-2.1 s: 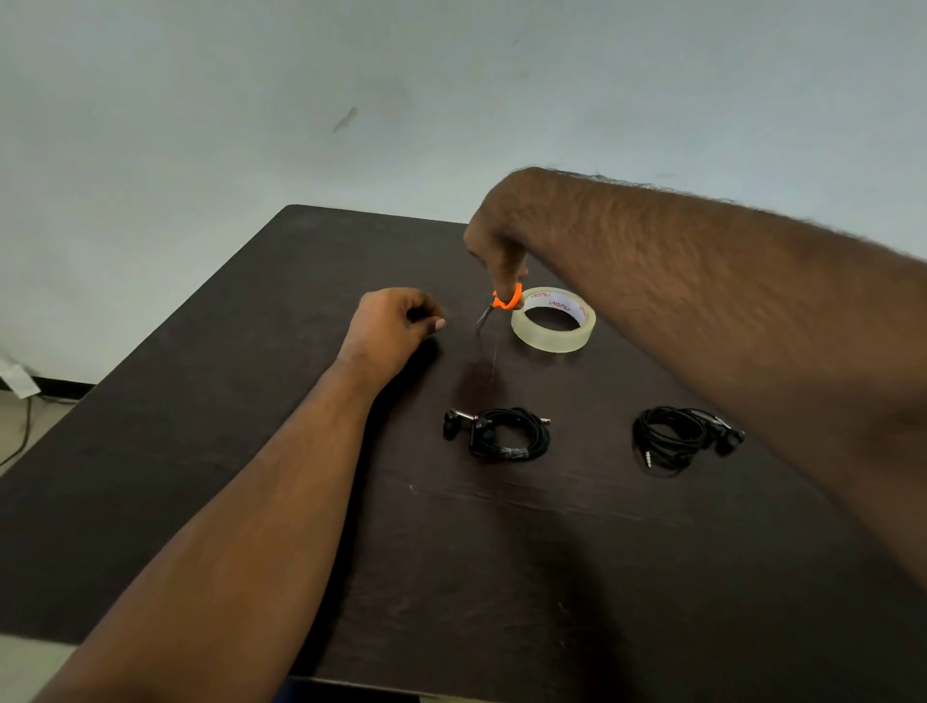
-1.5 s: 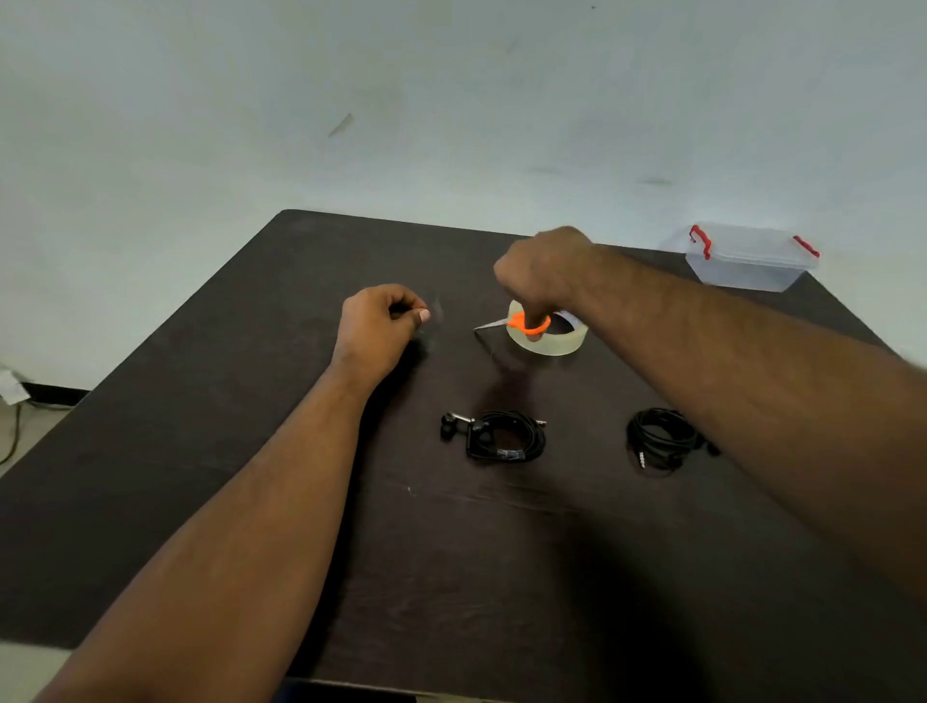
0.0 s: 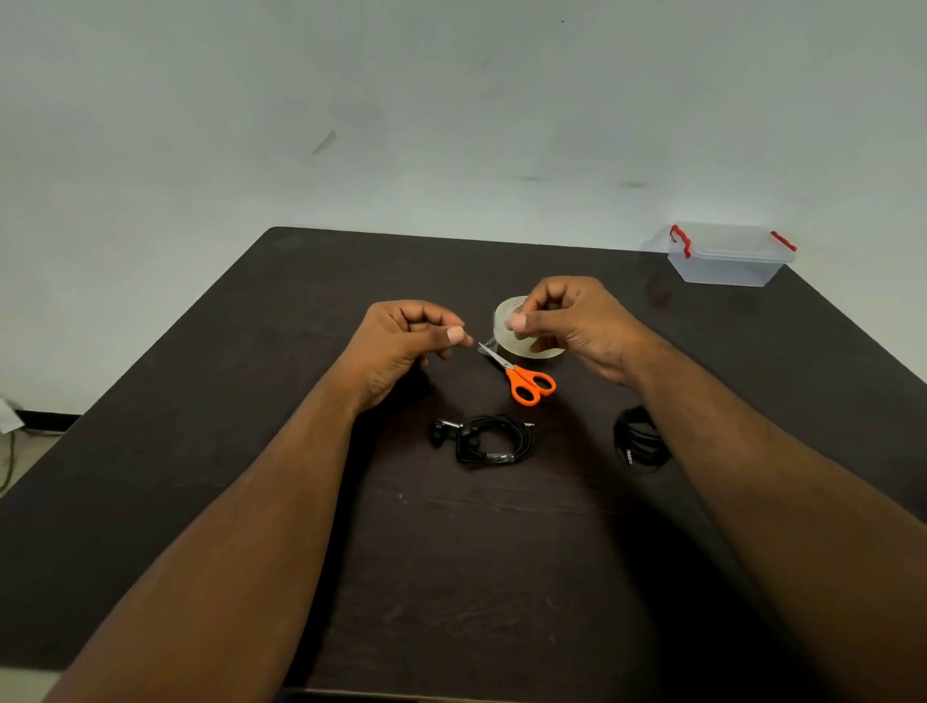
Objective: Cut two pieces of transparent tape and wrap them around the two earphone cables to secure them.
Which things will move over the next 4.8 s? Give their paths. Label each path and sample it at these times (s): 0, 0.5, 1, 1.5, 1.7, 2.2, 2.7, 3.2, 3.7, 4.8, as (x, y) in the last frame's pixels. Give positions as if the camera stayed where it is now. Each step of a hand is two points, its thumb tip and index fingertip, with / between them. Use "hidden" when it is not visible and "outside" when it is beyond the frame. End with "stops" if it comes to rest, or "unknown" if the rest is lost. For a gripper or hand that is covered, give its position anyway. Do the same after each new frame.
piece of transparent tape: (488, 333) (669, 337) (649, 335) (617, 314) (540, 287) (483, 313) (488, 320) (488, 323) (487, 327) (501, 341)
coiled black earphones: (639, 438) (639, 438) (650, 432) (553, 321) (485, 323) (480, 312) (487, 325) (496, 318) (489, 320) (493, 342)
left hand: (461, 334)/(461, 331) (617, 369)/(599, 381) (627, 404)/(616, 396) (529, 298)/(532, 300) (482, 303)/(474, 300) (468, 297)/(457, 288) (483, 305)/(473, 294) (485, 312)/(462, 275) (480, 313)/(474, 298) (486, 326)/(489, 316)
right hand: (510, 328)/(524, 322) (674, 338)/(713, 321) (657, 338)/(689, 333) (622, 320)/(654, 313) (547, 297)/(569, 290) (496, 323)/(504, 320) (491, 317)/(507, 320) (492, 310)/(513, 317) (486, 313)/(510, 316) (532, 347)/(506, 292)

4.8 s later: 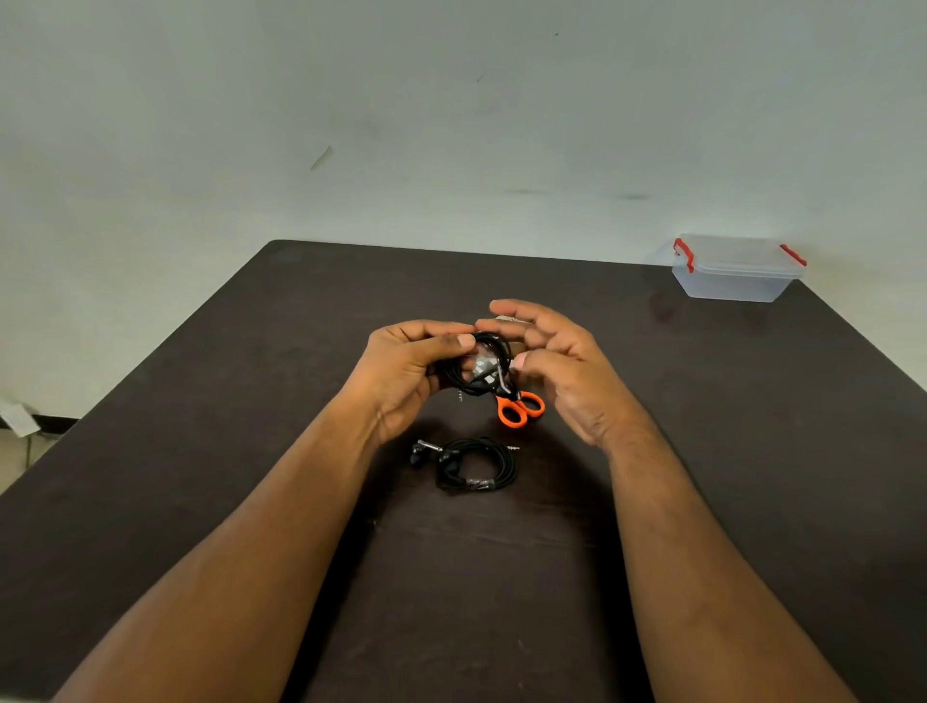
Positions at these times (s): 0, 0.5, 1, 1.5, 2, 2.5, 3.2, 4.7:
coiled black earphones: (477, 362) (477, 364) (479, 375) (476, 379) (485, 381) (491, 376) (485, 358) (471, 372)
left hand: (469, 345)/(473, 335) (470, 348)/(472, 338) (470, 357)/(475, 349) (472, 353)/(479, 350) (490, 360)/(491, 346) (474, 351)/(492, 337) (460, 333)/(471, 329) (460, 339)/(475, 337)
right hand: (515, 368)/(490, 310) (489, 376)/(478, 313) (489, 369)/(485, 335) (489, 356)/(489, 354) (497, 342)/(497, 346) (498, 346)/(526, 339) (490, 353)/(499, 338) (488, 338)/(478, 337)

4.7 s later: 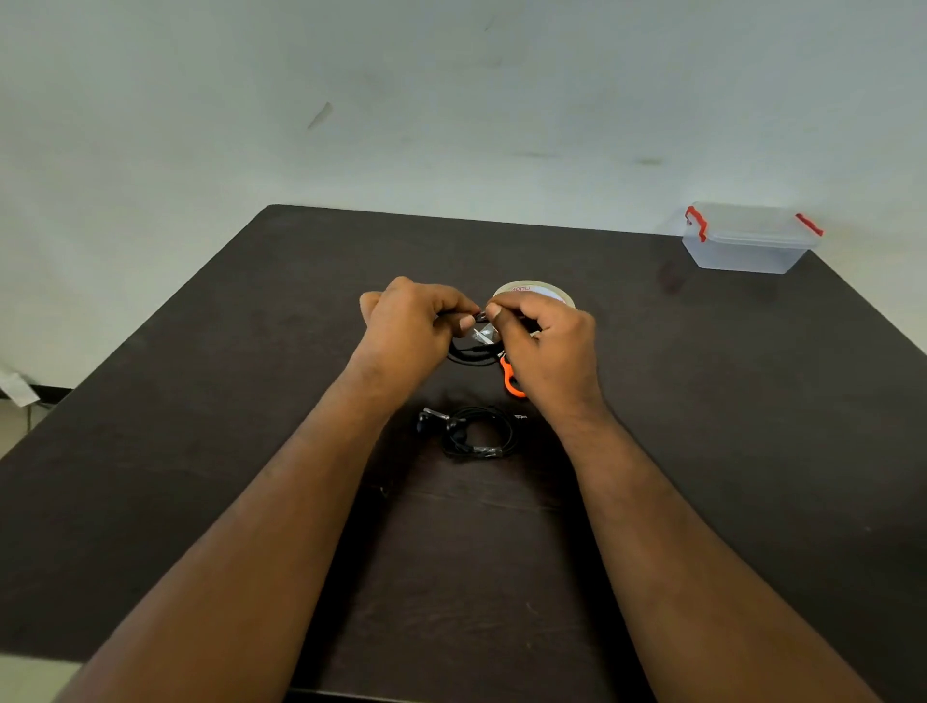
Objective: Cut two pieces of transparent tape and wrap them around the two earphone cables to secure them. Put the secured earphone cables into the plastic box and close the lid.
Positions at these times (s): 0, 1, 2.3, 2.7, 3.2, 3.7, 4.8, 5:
piece of transparent tape: (485, 328) hidden (563, 442) (563, 442) (563, 442) (563, 442) hidden hidden
coiled black earphones: (478, 341) (495, 327) (574, 424) stops
clear plastic box with red latches: (749, 248) (749, 248) (749, 248) (749, 248) (744, 246) (741, 256) (524, 533) (523, 539)
clear plastic lid: (753, 223) (753, 223) (753, 223) (753, 223) (759, 218) (763, 221) (535, 534) (536, 546)
left hand: (468, 306)/(482, 304) (496, 338)/(493, 314) (577, 349)/(584, 343) (667, 353)/(647, 283) (652, 343)/(667, 257) (672, 269)/(635, 248) (397, 524)/(413, 478) (381, 494)/(398, 453)
right hand: (497, 304)/(486, 304) (493, 344)/(504, 319) (607, 395)/(603, 380) (692, 324)/(688, 314) (730, 248)/(720, 205) (736, 250)/(715, 218) (565, 624)/(521, 504) (566, 624)/(525, 510)

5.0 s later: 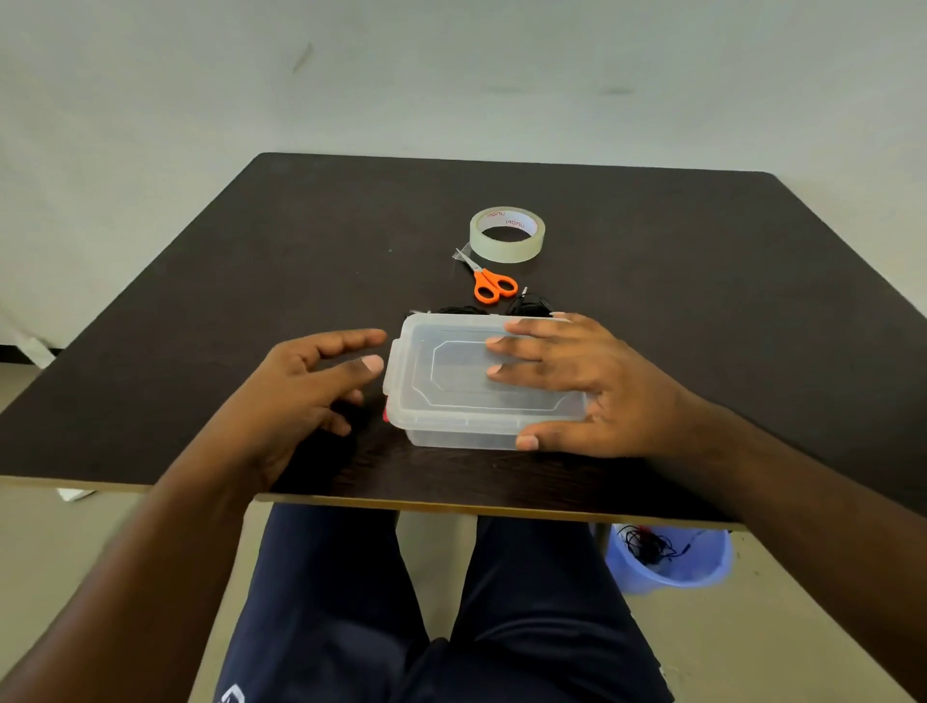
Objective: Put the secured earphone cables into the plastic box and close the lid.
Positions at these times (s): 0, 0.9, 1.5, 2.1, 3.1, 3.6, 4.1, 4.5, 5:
coiled black earphones: (530, 307) (530, 307) (530, 307) (539, 294) (536, 383) (522, 386) (506, 389) stops
coiled black earphones: (461, 310) (461, 310) (461, 310) (457, 305) (447, 386) (453, 394) (440, 388) stops
clear plastic lid: (491, 371) (644, 246) (633, 276) (633, 276) (633, 276) (633, 276) (618, 270) (540, 210) (501, 358)
left hand: (374, 358)/(386, 329) (572, 237)/(555, 249) (489, 301)/(493, 301) (464, 299)/(459, 297) (441, 347)/(457, 317) (461, 378)/(455, 367) (443, 292)/(448, 294) (393, 243)/(382, 212) (408, 319)/(414, 287)
right hand: (515, 427)/(489, 364) (690, 222)/(666, 244) (563, 289)/(556, 282) (539, 281)/(539, 284) (510, 355)/(515, 358) (467, 400)/(472, 402) (585, 291)/(592, 286) (577, 188)/(575, 201) (466, 268)/(497, 295)

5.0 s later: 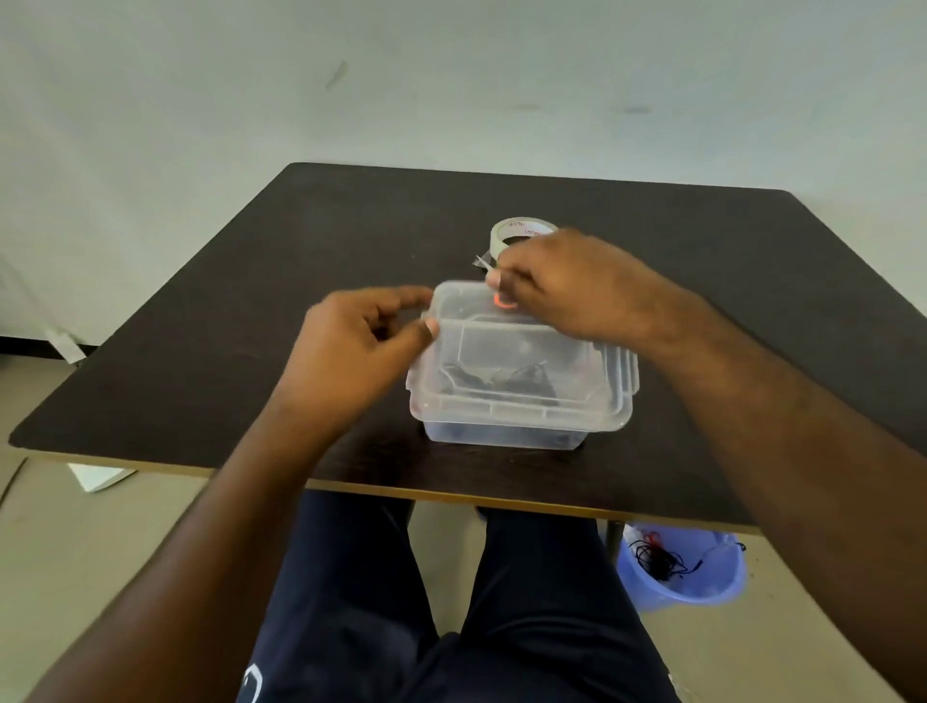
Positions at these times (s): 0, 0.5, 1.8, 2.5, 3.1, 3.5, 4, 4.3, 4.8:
clear plastic box with red latches: (514, 388) (514, 388) (513, 382) (539, 337) (772, 221) (771, 195) (746, 191) (740, 186) (756, 187)
clear plastic lid: (521, 355) (509, 372) (513, 356) (541, 315) (784, 193) (780, 171) (754, 169) (748, 163) (764, 165)
left hand: (434, 316)/(440, 286) (424, 337)/(426, 325) (429, 325)/(438, 272) (469, 300)/(475, 282) (663, 272)/(637, 223) (742, 246)/(699, 213) (725, 258)/(704, 202) (735, 253)/(703, 215) (554, 295)/(547, 278)
right hand: (489, 271)/(517, 298) (471, 301)/(498, 316) (548, 311)/(574, 311) (522, 369)/(500, 295) (760, 232)/(746, 182) (767, 201)/(761, 166) (748, 194)/(740, 162) (739, 190)/(739, 150) (588, 233)/(577, 216)

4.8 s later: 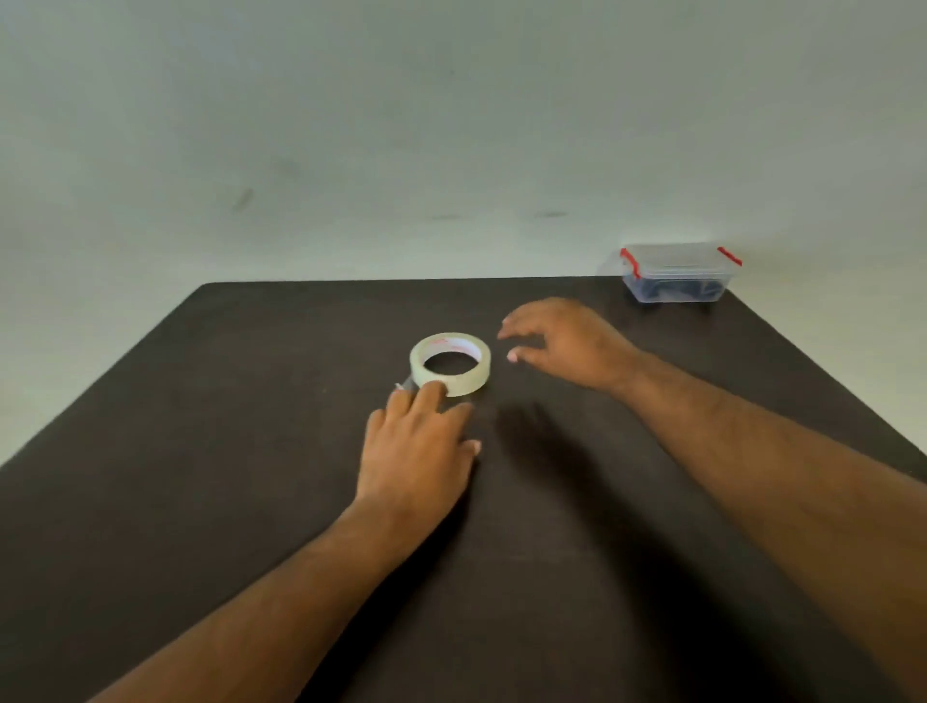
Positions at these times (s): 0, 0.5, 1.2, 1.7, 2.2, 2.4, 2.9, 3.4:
orange-handled scissors: hidden (404, 439) (425, 403) (457, 374) (616, 337) (657, 325) (688, 336) (691, 330)
roll of transparent tape: (450, 362) (452, 364) (479, 339) (550, 319) (721, 300) (732, 309) (713, 314) (714, 312)
left hand: (479, 437)/(472, 413) (410, 443)/(393, 448) (425, 431)/(442, 408) (439, 446)/(463, 411) (597, 367)/(617, 350) (649, 341)/(657, 338) (682, 335)/(686, 341) (695, 339)/(677, 335)
right hand: (513, 355)/(501, 337) (448, 397)/(439, 386) (464, 370)/(466, 370) (526, 343)/(531, 339) (707, 318)/(708, 297) (726, 328)/(722, 311) (716, 332)/(707, 317) (726, 334)/(716, 303)

